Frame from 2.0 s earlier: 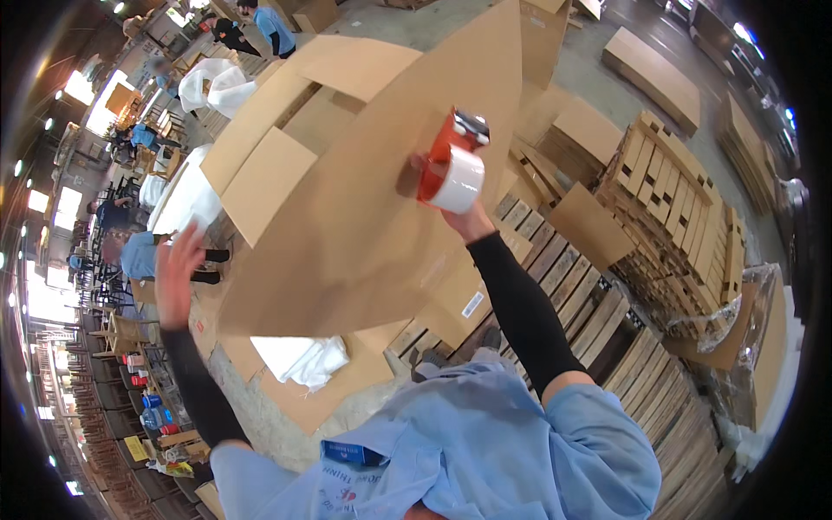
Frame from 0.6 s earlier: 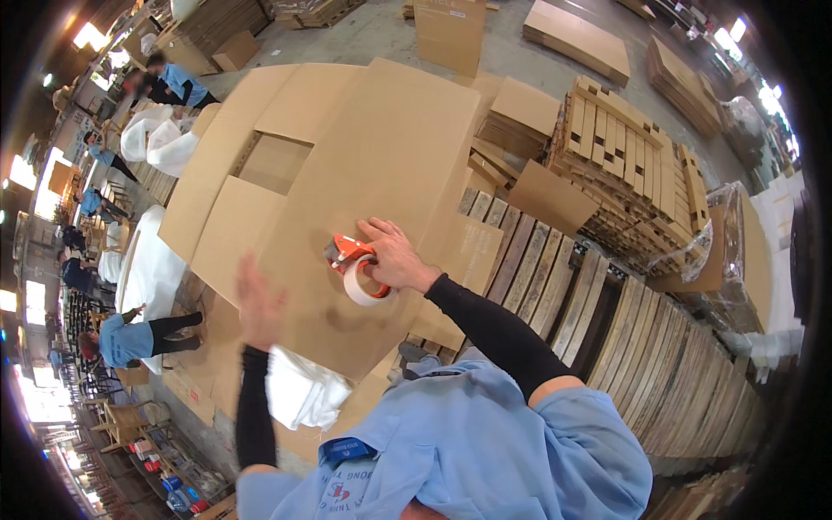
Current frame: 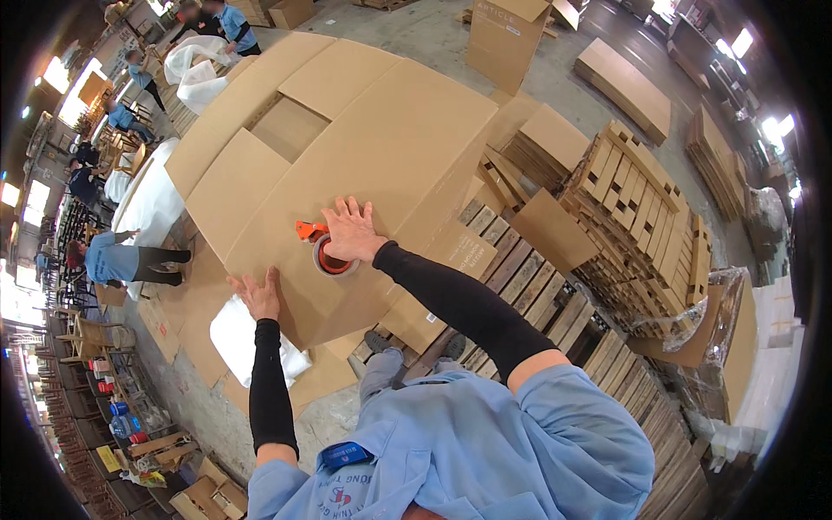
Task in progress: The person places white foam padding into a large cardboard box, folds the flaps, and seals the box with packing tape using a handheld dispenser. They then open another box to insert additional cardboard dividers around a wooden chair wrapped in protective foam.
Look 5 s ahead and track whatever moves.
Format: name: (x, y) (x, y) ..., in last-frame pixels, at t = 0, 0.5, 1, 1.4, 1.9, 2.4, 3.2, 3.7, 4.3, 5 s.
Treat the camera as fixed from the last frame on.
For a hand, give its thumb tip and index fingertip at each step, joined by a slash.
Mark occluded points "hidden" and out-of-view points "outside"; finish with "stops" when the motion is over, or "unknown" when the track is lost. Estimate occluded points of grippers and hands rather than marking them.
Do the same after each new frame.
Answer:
large cardboard box: (335, 182) (320, 184) (314, 173) (303, 176) (304, 183) (326, 185) (316, 207) (314, 205) (322, 199) (365, 178)
left hand: (271, 269)/(246, 276) (262, 279)/(257, 281) (225, 227)/(214, 232) (167, 195)/(175, 194) (235, 228)/(228, 233) (238, 248)/(228, 258) (186, 319)/(191, 309) (193, 308)/(202, 293) (270, 240)/(258, 246) (270, 228)/(254, 233)
right hand: (331, 247)/(331, 213) (379, 170)/(388, 138) (356, 150)/(364, 124) (358, 152)/(364, 124) (368, 128)/(380, 108) (351, 132)/(361, 112) (309, 162)/(307, 136) (307, 160)/(307, 130) (295, 174)/(298, 143) (500, 23)/(491, 24)

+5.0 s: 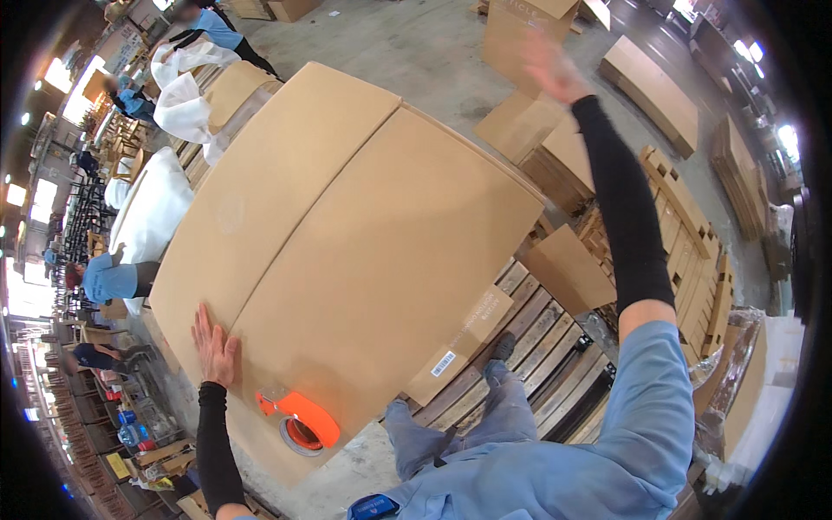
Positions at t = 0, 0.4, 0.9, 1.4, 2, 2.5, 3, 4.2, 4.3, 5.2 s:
large cardboard box: (345, 253) (338, 260) (330, 249) (335, 234) (328, 253) (320, 268) (343, 255) (346, 259) (339, 256) (330, 248)
left hand: (232, 337)/(220, 330) (224, 338)/(214, 330) (232, 323)/(227, 327) (218, 253)/(209, 255) (231, 165)/(217, 169) (243, 139)/(228, 144) (252, 126)/(239, 143) (251, 121)/(236, 136) (243, 132)/(227, 144) (244, 132)/(228, 141)
right hand: (536, 33)/(520, 31) (421, 144)/(417, 144) (413, 69)/(413, 73) (355, 107)/(356, 99) (273, 107)/(286, 98) (266, 105)/(275, 96) (388, 47)/(372, 55) (427, 106)/(401, 100) (425, 91)/(401, 90) (262, 65)/(266, 72)

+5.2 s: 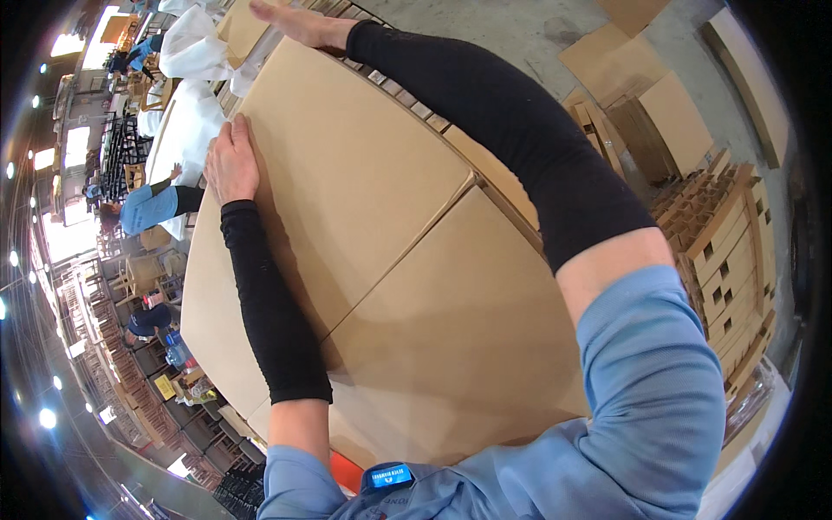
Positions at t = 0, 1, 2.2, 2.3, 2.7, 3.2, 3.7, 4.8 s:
large cardboard box: (377, 266) (397, 250) (336, 324) (347, 313) (363, 293) (375, 284) (360, 284) (363, 328)
left hand: (237, 118)/(224, 124) (253, 107)/(245, 112) (262, 439)/(261, 424) (269, 412)/(263, 402) (252, 393)/(243, 389) (256, 468)/(259, 440) (277, 449)/(267, 431) (304, 324)/(295, 304)
right hand: (243, 12)/(263, 10) (322, 145)/(323, 45) (202, 223)/(213, 177) (202, 221)/(215, 176) (205, 226)/(213, 176) (206, 220)/(220, 174) (210, 222)/(209, 191) (370, 453)/(372, 432)

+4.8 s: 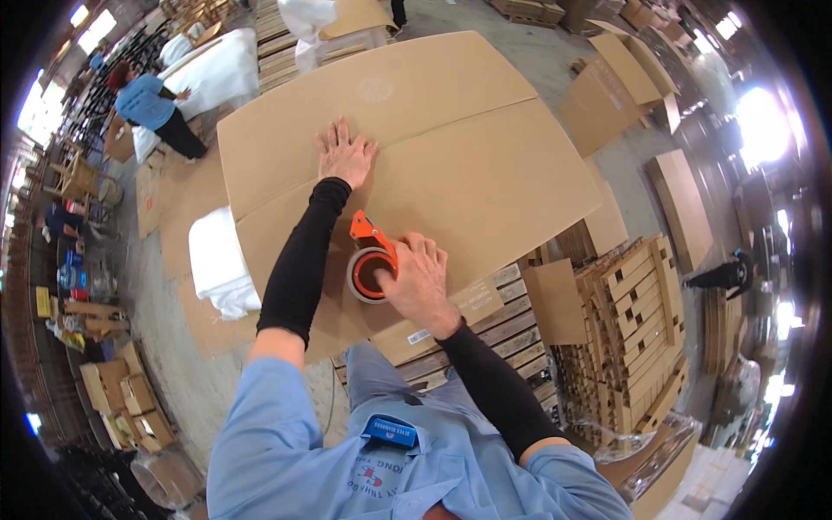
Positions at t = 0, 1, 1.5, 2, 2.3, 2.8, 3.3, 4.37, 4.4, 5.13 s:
orange handheld tape dispenser: (372, 261) (360, 54) (372, 67) (383, 84) (393, 105) (427, 165) (466, 232) (503, 334) (502, 335) (531, 363)
left hand: (373, 146)/(361, 142) (398, 156)/(388, 159) (399, 157)/(389, 159) (400, 157)/(390, 156) (399, 158)/(387, 154) (399, 156)/(385, 149) (444, 228)/(442, 203) (460, 327)/(482, 297) (460, 327)/(482, 298) (466, 316)/(480, 296)
right hand: (381, 273)/(396, 243) (368, 46)/(360, 39) (378, 60)/(367, 53) (388, 77)/(378, 71) (404, 103)/(391, 94) (442, 164)/(428, 149) (476, 230)/(462, 218) (511, 355)/(498, 330) (511, 355)/(499, 330) (516, 362)/(514, 352)

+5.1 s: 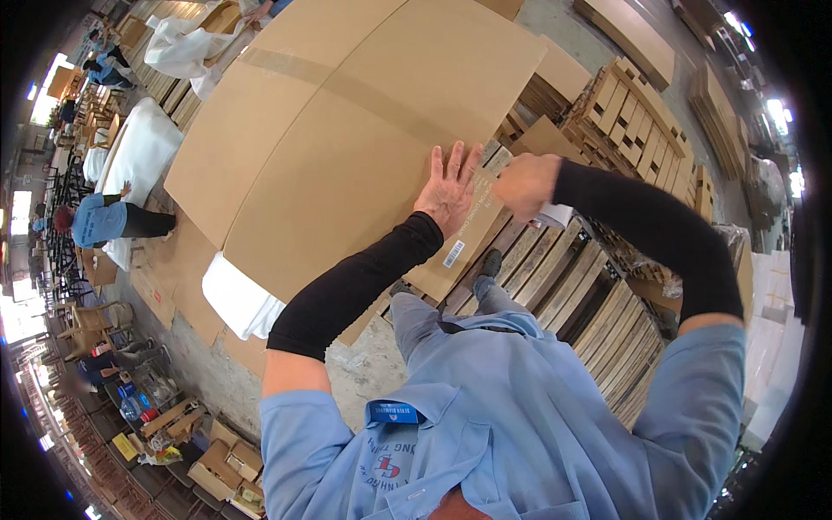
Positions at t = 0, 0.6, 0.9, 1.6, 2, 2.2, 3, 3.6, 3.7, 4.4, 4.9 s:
orange handheld tape dispenser: (543, 205) (570, 311) (580, 297) (486, 2) (242, 114) (183, 239) (225, 256) (199, 203) (212, 185) (375, 29) outside
left hand: (461, 196)/(463, 172) (390, 105)/(360, 92) (394, 93)/(359, 81) (330, 123)/(295, 126) (327, 137)/(290, 151) (341, 114)/(302, 123) (349, 88)/(288, 90) (341, 114)/(298, 126) (339, 119)/(301, 134) (361, 135)/(333, 159) (410, 95)/(361, 103)
right hand: (530, 213)/(523, 206) (572, 306)/(567, 292) (584, 292)/(581, 279) (507, 5)/outside (245, 95)/(213, 116) (175, 241)/(172, 249) (231, 265)/(228, 261) (189, 199)/(189, 209) (204, 177)/(203, 194) (402, 18)/(380, 26) outside

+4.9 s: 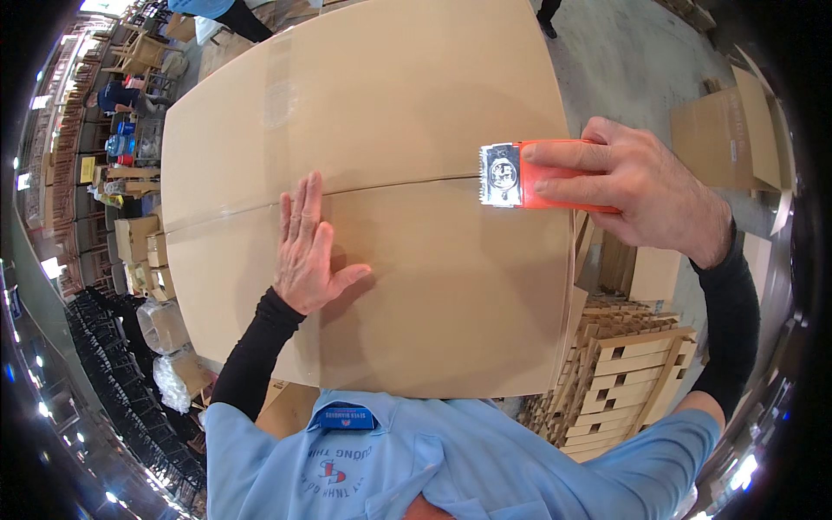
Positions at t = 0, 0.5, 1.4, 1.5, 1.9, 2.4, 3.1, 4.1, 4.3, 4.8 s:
orange handheld tape dispenser: (542, 177) (595, 182) (633, 194) (636, 199) (580, 199) (598, 240) (629, 333) (549, 292) (595, 288) (606, 274)
left hand: (368, 265)/(325, 218) (372, 279)/(326, 241) (509, 277)/(492, 208) (521, 268)/(518, 205) (553, 262)/(539, 200) (563, 249)/(511, 198) (617, 379)/(624, 342) (538, 355)/(510, 350) (541, 349)/(523, 337) (549, 286)/(552, 251)
right hand: (591, 201)/(551, 188) (629, 206)/(604, 194) (651, 216)/(637, 207) (651, 218)/(638, 209) (598, 203)/(586, 197) (603, 244)/(602, 230) (633, 342)/(639, 319) (584, 296)/(555, 298) (627, 293)/(601, 296) (631, 288)/(609, 288)

